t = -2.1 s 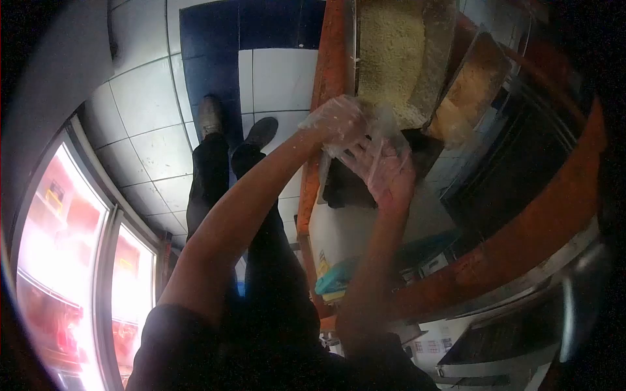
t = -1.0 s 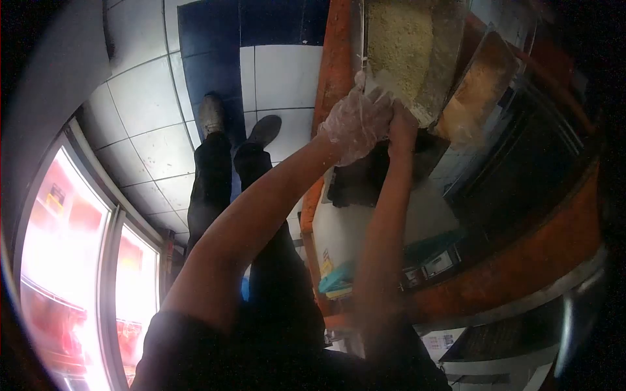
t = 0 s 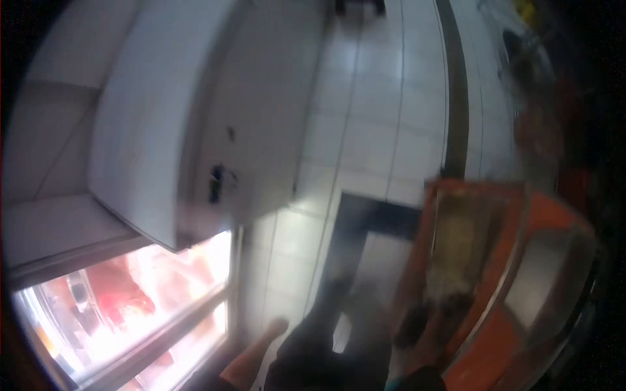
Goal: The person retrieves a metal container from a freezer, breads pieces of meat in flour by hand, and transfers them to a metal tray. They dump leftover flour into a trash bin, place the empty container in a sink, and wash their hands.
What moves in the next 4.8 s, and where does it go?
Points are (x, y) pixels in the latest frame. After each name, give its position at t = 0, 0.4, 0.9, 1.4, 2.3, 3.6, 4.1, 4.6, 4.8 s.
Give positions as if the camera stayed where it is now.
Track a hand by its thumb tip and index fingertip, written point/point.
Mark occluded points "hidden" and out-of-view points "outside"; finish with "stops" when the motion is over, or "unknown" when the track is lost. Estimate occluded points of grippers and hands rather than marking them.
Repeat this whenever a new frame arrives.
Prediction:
large metal container of flour: hidden hidden hidden hidden hidden (176, 59) (204, 74) (165, 66) (154, 62)
clear plastic cover sheet: hidden hidden hidden hidden hidden (176, 57) (200, 71) (165, 65) (155, 58)
white chest freezer lid: (147, 127) (147, 127) (147, 127) (147, 127) (157, 45) (74, 46) hidden hidden hidden
left hand: (288, 324)/(286, 324) (267, 302)/(272, 300) (278, 231)/(282, 227) (227, 148)/(233, 148) (180, 123)/(182, 141) unknown
right hand: (438, 292)/(436, 295) (457, 248)/(453, 253) (453, 201)/(448, 211) (336, 13)/(342, 25) outside (200, 28)/(196, 27) (220, 41)/(221, 38) (195, 30)/(199, 31) (186, 16)/(182, 17)

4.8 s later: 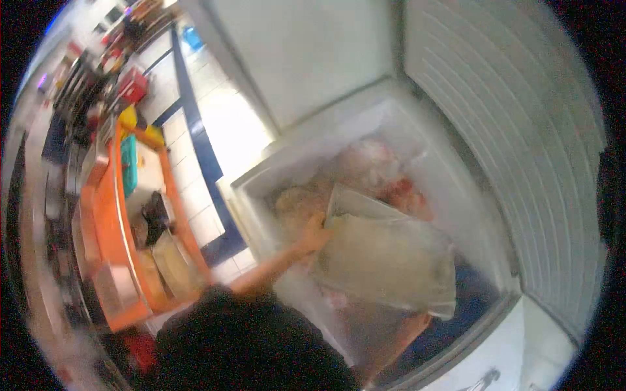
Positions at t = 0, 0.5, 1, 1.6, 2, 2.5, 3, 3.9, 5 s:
large metal container of flour: (385, 254) (225, 262) (120, 217) (107, 190) (109, 201) (97, 204) stops
clear plastic cover sheet: (389, 258) (226, 269) (118, 210) (98, 184) (99, 193) (87, 195) (83, 190) (62, 188) (76, 214)
left hand: (336, 228)/(331, 216) (160, 291)/(161, 278) (107, 265)/(107, 260) (105, 233)/(104, 238) (113, 244)/(111, 248) (88, 233)/(86, 239) (94, 180)/(93, 185) (67, 178)/(65, 185) (74, 203)/(76, 208)
right hand: (407, 310)/(420, 306) (311, 322)/(334, 307) (122, 188)/(128, 179) (96, 153)/(100, 154) (95, 166)/(100, 168) (93, 158)/(96, 160) (73, 164)/(76, 162) (61, 173)/(58, 177) (74, 202)/(73, 205)

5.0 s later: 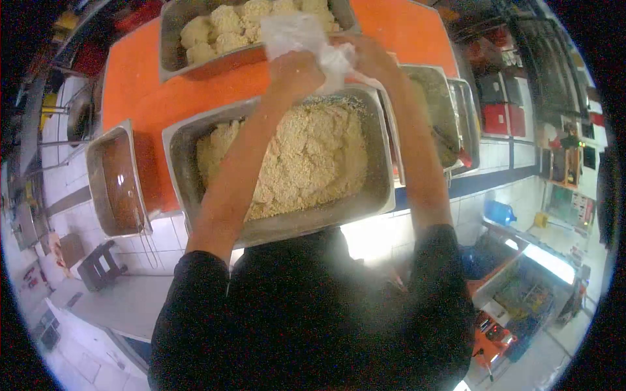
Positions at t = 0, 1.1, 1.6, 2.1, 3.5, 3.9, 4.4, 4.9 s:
clear plastic cover sheet: (307, 49) (278, 67) stops
left hand: (330, 73)/(319, 66) (290, 231)/(283, 216) (248, 287)/(243, 284) (263, 283)/(264, 281) (245, 312)/(242, 313) (321, 281)/(324, 265) (297, 265)/(305, 250) (288, 241)/(291, 222)
right hand: (346, 53)/(343, 40) (356, 195)/(348, 194) (244, 261)/(246, 258) (221, 177)/(223, 173) (222, 262)/(207, 260) (315, 238)/(276, 219) (290, 183)/(245, 181) (286, 161)/(260, 150)

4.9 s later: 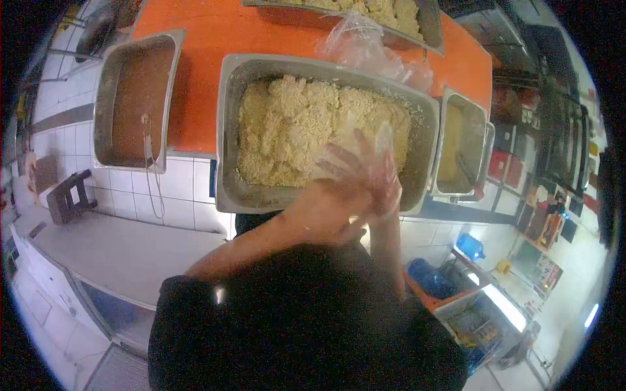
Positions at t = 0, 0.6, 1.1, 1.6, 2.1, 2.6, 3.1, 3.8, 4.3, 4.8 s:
breaded meat piece: hidden hidden hidden hidden (321, 116) (339, 134) outside stops
breaded meat piece: hidden hidden hidden hidden hidden hidden hidden hidden (281, 88) (299, 99)
left hand: (363, 222)/(371, 204) (326, 152)/(319, 151) (368, 206)/(367, 189) (361, 221)/(370, 210) (244, 179)/(242, 171) (247, 182)/(243, 176) (244, 179)/(245, 181) (246, 190)/(238, 170) (221, 167)/(212, 137) (219, 167)/(210, 140)
right hand: (392, 146)/(356, 123) (395, 155)/(355, 140) (395, 135)/(351, 111) (369, 124)/(330, 111) (311, 124)/(313, 102) (331, 140)/(330, 121) outside (279, 17)/(282, 13) (289, 99)/(281, 88) (302, 101)/(295, 94)

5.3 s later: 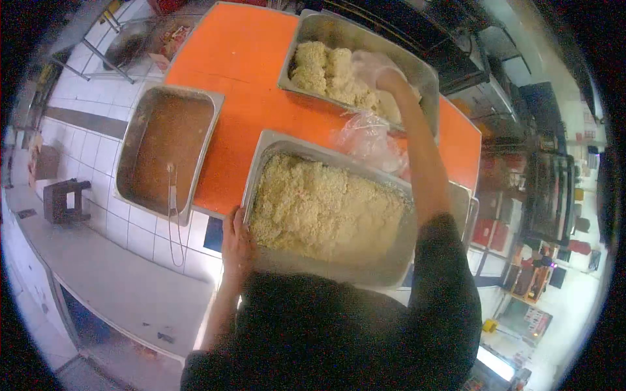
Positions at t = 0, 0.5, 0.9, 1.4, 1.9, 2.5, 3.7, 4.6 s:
breaded meat piece: hidden hidden hidden hidden (322, 221) (313, 220) (397, 82) (390, 87)
right hand: (356, 73)/(354, 65) (325, 168)/(323, 158) (284, 222)/(281, 198) (320, 187)/(328, 169) (306, 244)/(313, 212) (306, 245)/(303, 216) (400, 81)/(399, 75) (294, 207)/(288, 189)

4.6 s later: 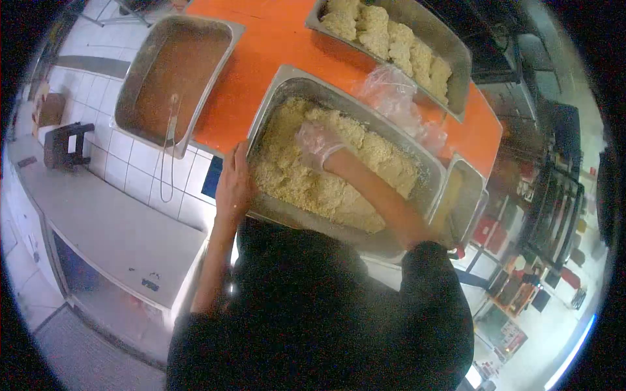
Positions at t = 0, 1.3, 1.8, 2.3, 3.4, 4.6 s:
breaded meat piece: (309, 143) (428, 85) (419, 74) stops
breaded meat piece: hidden hidden (320, 123) (318, 117) (308, 113) (421, 134)
right hand: (302, 155)/(299, 134) (430, 85)/(434, 85) (311, 123)/(311, 117) (315, 123)/(316, 121) (295, 106)/(307, 101) (437, 130)/(452, 121)

